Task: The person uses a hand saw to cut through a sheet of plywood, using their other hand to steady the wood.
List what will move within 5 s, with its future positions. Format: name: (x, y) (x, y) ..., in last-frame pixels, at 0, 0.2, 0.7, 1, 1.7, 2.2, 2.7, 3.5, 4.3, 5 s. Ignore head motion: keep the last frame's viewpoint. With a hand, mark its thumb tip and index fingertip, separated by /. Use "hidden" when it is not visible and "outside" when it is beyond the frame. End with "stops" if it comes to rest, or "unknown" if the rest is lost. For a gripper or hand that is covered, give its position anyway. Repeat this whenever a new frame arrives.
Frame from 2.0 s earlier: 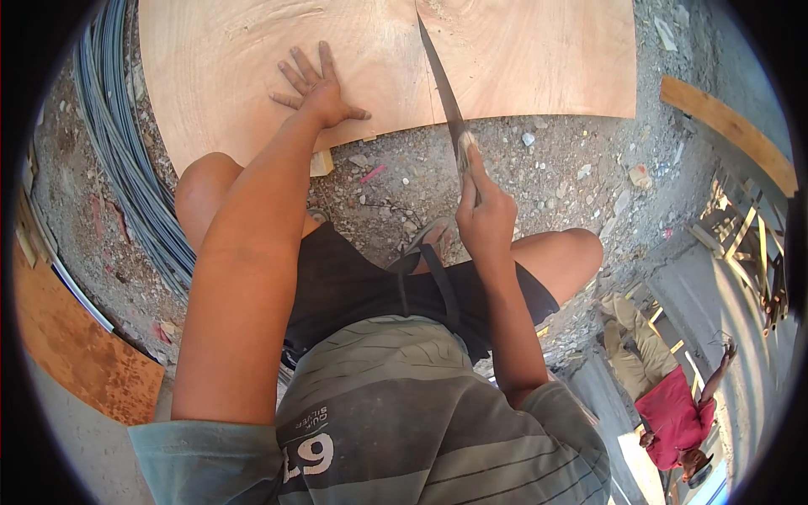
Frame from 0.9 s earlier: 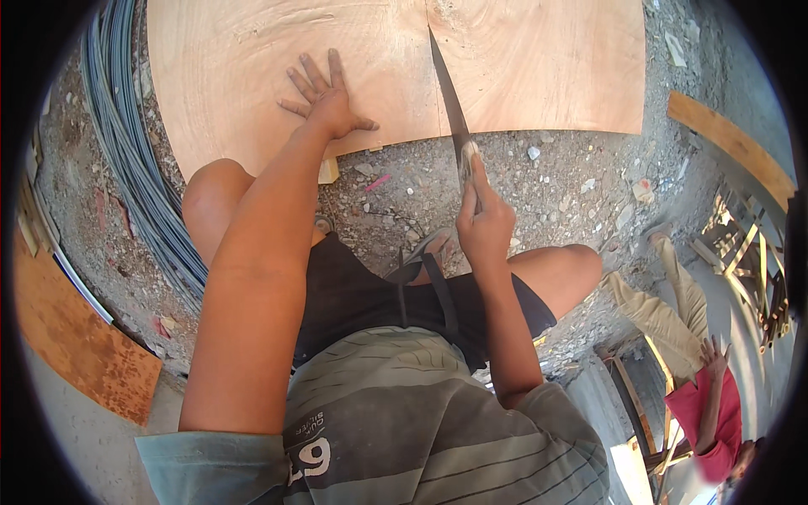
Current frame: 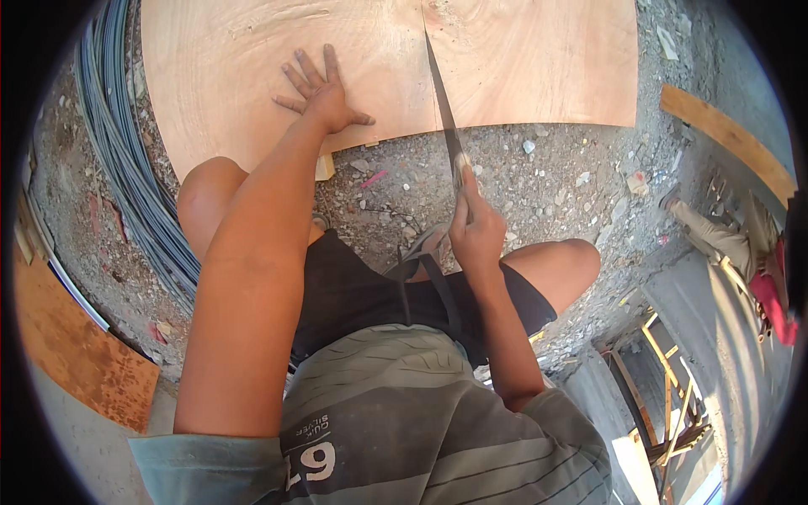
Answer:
hand saw: (451, 134) (448, 88) (450, 125) (446, 115) (445, 109) (453, 116) (457, 150) (455, 136) (464, 90) (465, 188)
right hand: (466, 184)/(472, 151) (461, 139)/(464, 108) (458, 188)/(465, 160) (449, 187)/(460, 163) (436, 183)/(453, 156) (456, 174)/(466, 146) (470, 206)/(474, 176) (472, 193)/(477, 163) (469, 148)/(474, 122) (474, 231)/(480, 203)

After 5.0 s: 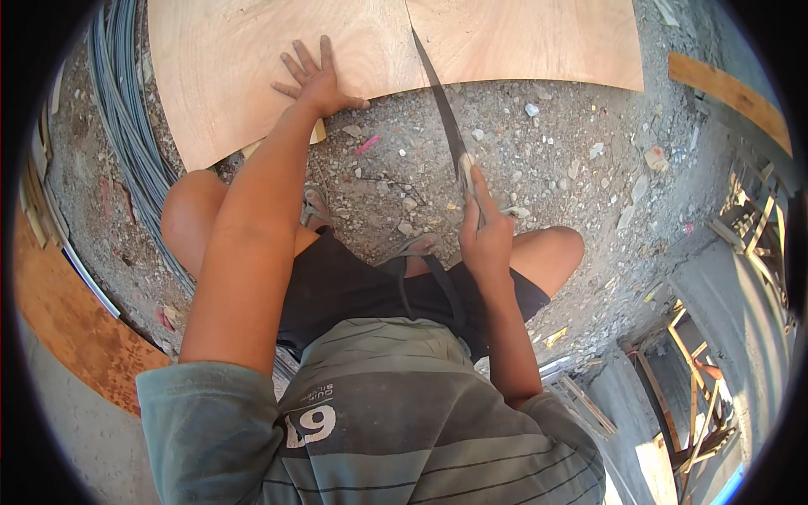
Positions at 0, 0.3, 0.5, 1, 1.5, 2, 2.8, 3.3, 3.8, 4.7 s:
hand saw: (453, 134) (446, 58) (453, 139) (454, 149) (453, 158) (455, 163) (439, 78) (440, 78) (442, 78) (441, 115)
right hand: (467, 181)/(471, 149) (460, 113)/(464, 85) (466, 192)/(470, 158) (469, 207)/(473, 174) (464, 217)/(471, 185) (467, 228)/(474, 196) (451, 141)/(456, 112) (452, 138)/(457, 110) (452, 139)/(455, 113) (451, 170)/(457, 143)

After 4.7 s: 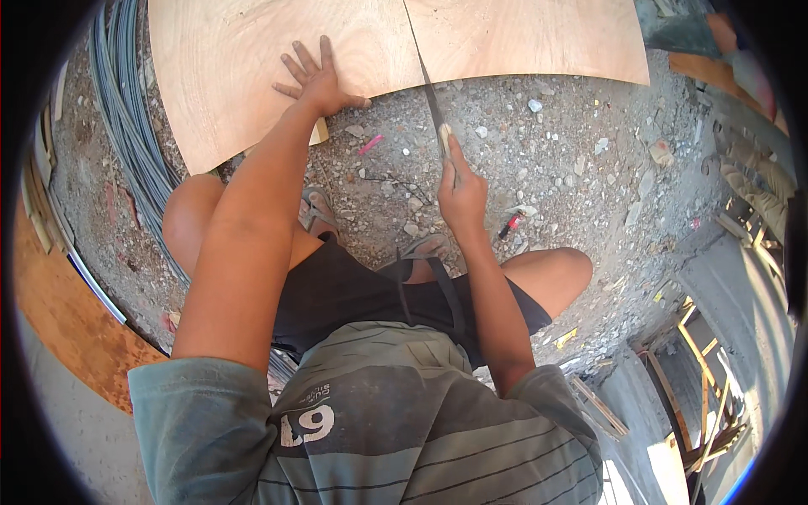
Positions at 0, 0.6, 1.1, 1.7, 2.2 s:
hand saw: (436, 111) (430, 176) (430, 176) hidden hidden
left hand: (364, 104)/(321, 39) (362, 109)/(316, 43) (366, 112)/(319, 44) outside/(384, 22) (494, 451)/(490, 426)
right hand: (448, 165)/(452, 137) (454, 156)/(465, 141) (488, 48)/(469, 56) (575, 285)/(549, 272) (532, 494)/(513, 494)

